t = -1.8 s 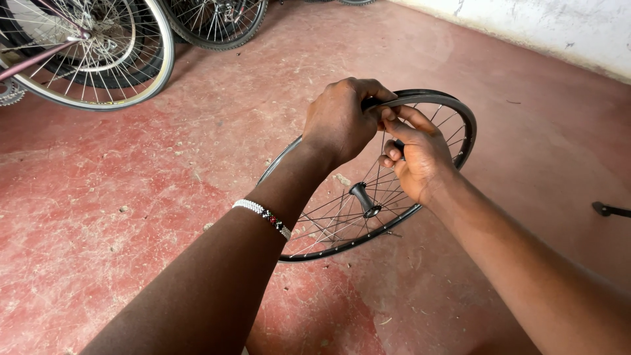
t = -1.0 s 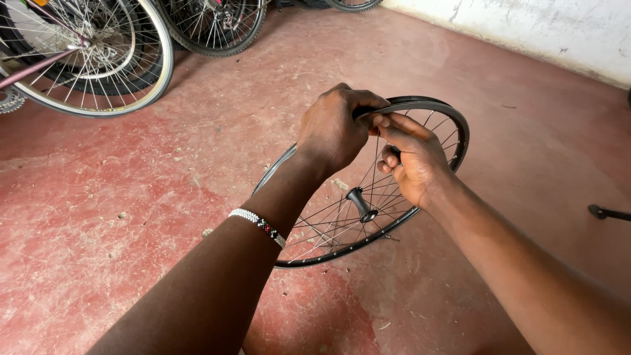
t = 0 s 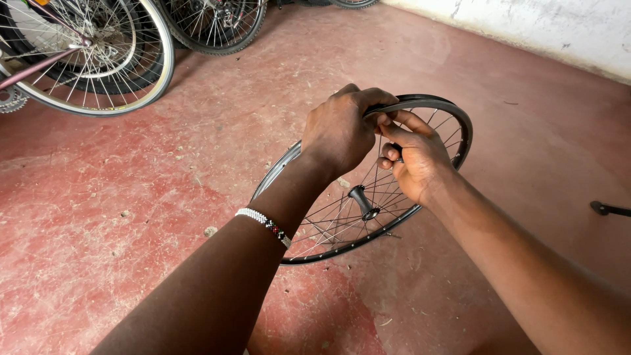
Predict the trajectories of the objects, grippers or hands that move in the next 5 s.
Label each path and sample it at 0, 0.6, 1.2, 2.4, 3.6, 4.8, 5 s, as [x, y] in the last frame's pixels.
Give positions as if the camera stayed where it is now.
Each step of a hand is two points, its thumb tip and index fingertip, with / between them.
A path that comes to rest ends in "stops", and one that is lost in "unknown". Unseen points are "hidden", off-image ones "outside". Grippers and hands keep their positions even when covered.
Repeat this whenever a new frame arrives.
round spoke wrench: [396, 152] [397, 154] [396, 150] [393, 153] hidden [421, 144] [416, 145]
left hand: [378, 118]/[395, 108] [380, 116]/[395, 107] [379, 114]/[391, 105] [381, 117]/[391, 109] [389, 120]/[398, 111] [377, 102]/[392, 103] [364, 107]/[388, 106]
right hand: [379, 118]/[381, 113] [379, 118]/[382, 113] [379, 118]/[381, 114] [380, 120]/[378, 116] [385, 128]/[380, 131] [410, 99]/[407, 108] [401, 102]/[399, 111]

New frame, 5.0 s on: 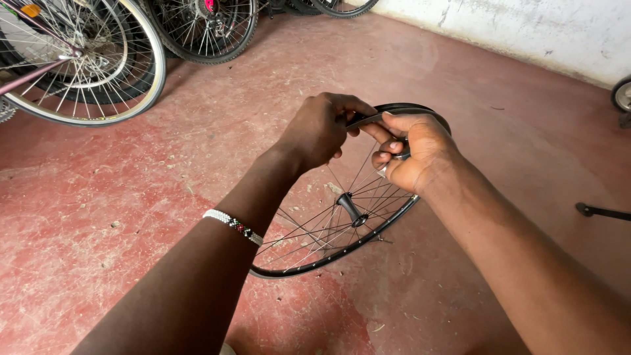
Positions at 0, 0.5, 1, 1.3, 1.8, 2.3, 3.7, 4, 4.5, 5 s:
round spoke wrench: [401, 151] [396, 153] [383, 159] hidden hidden hidden hidden hidden hidden hidden
thin metal spoke: hidden hidden hidden hidden hidden [376, 183] [373, 193] [372, 195] [402, 234] [397, 248]
left hand: [349, 114]/[372, 113] [357, 104]/[363, 106] [365, 130]/[369, 129] [361, 133]/[378, 98] [387, 140]/[399, 123] [382, 140]/[394, 102] [359, 127]/[360, 111] [359, 126]/[358, 110] [334, 122]/[334, 106] [339, 121]/[338, 105]
right hand: [385, 109]/[384, 117] [385, 114]/[383, 122] [373, 135]/[371, 144] [352, 197]/[352, 204] [354, 210]/[356, 214] [367, 200]/[363, 200] [368, 215]/[364, 204] [373, 224]/[366, 208] [437, 255]/[437, 250] [396, 242]/[390, 242]

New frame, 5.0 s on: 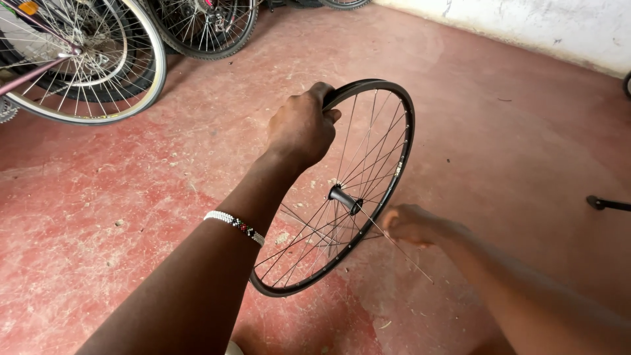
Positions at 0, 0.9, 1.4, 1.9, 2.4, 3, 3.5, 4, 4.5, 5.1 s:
round spoke wrench: hidden hidden hidden [370, 181] [374, 179] [377, 177] [370, 178] [380, 176] [369, 163] [357, 131]
thin metal spoke: [394, 244] [378, 272] [350, 286] stops
left hand: [335, 117]/[334, 101] [341, 119]/[342, 96] [335, 120]/[310, 109] [344, 117]/[330, 116] [345, 116]/[337, 119] [332, 111]/[346, 97] [340, 113]/[352, 98] [353, 120]/[341, 106] [339, 131]/[333, 122] [348, 114]/[351, 119]
right hand: [395, 238]/[389, 238] [390, 232]/[396, 242] [387, 182]/[386, 185] [358, 186]/[355, 180] [368, 177]/[360, 171] [371, 161]/[364, 173] [375, 183]/[365, 172] [368, 175]/[371, 166] [371, 159]/[369, 154] [355, 131]/[356, 121]

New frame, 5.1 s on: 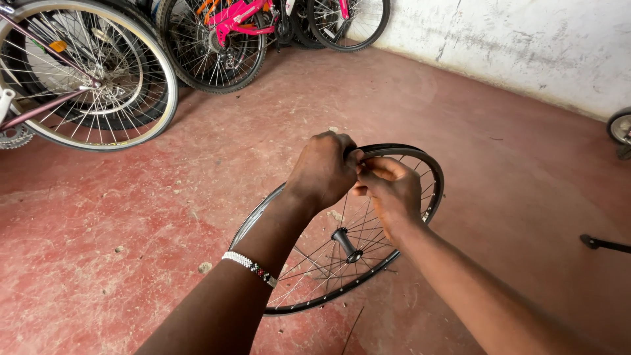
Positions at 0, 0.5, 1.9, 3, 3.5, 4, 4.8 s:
left hand: [353, 158]/[355, 162] [356, 159]/[354, 161] [347, 175]/[345, 161] [341, 170]/[337, 163] [351, 171]/[353, 157] stops
right hand: [359, 172]/[360, 162] [358, 180]/[356, 171] [357, 187]/[357, 176] [334, 198]/[329, 184] [347, 193]/[337, 183] [353, 183]/[343, 183] [357, 188]/[351, 191]

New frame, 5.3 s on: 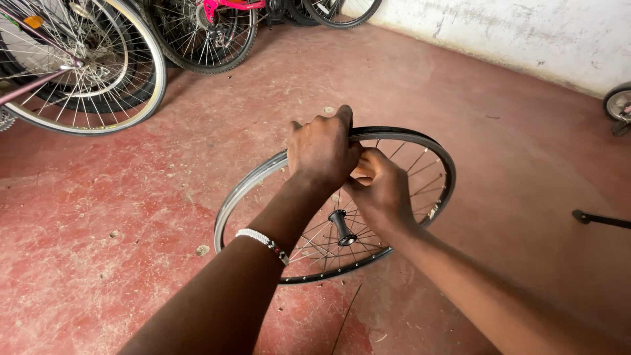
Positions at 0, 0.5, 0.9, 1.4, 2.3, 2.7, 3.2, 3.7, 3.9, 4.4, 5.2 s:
left hand: [349, 149]/[345, 131] [371, 151]/[367, 135] [364, 157]/[366, 143] [347, 155]/[356, 135] [353, 153]/[353, 132] [357, 160]/[362, 143] [348, 154]/[350, 141] [351, 155]/[339, 131] [350, 154]/[338, 131] [377, 146]/[358, 135] [351, 146]/[354, 135]
right hand: [337, 178]/[348, 156] [355, 171]/[357, 169] [362, 155]/[359, 173] [346, 163]/[345, 171] [348, 174]/[348, 166] [354, 167]/[355, 159] [352, 162]/[347, 158] [353, 160]/[342, 158] [351, 164]/[335, 167] [349, 175]/[349, 183] [347, 163]/[343, 170]

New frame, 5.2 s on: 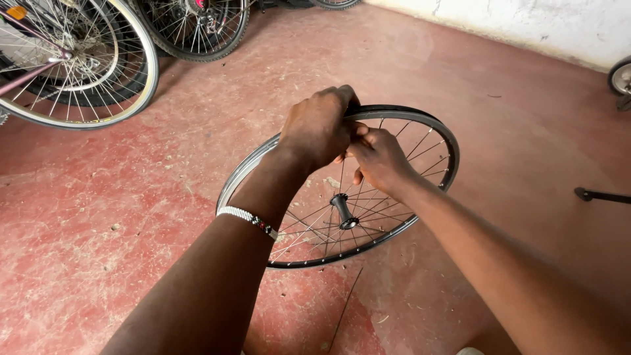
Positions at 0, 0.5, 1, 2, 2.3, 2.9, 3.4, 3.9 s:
left hand: [350, 127]/[352, 115] [342, 125]/[345, 99] [361, 138]/[361, 116] [371, 145]/[385, 117] [365, 151]/[381, 118] [370, 148]/[378, 115] [361, 140]/[357, 117] [364, 143]/[357, 115]
right hand: [346, 144]/[342, 151] [347, 146]/[355, 134] [348, 148]/[358, 147] [361, 140]/[354, 150] [355, 144]/[352, 147] [354, 142]/[357, 145] [352, 152]/[359, 148] [354, 157]/[354, 145]

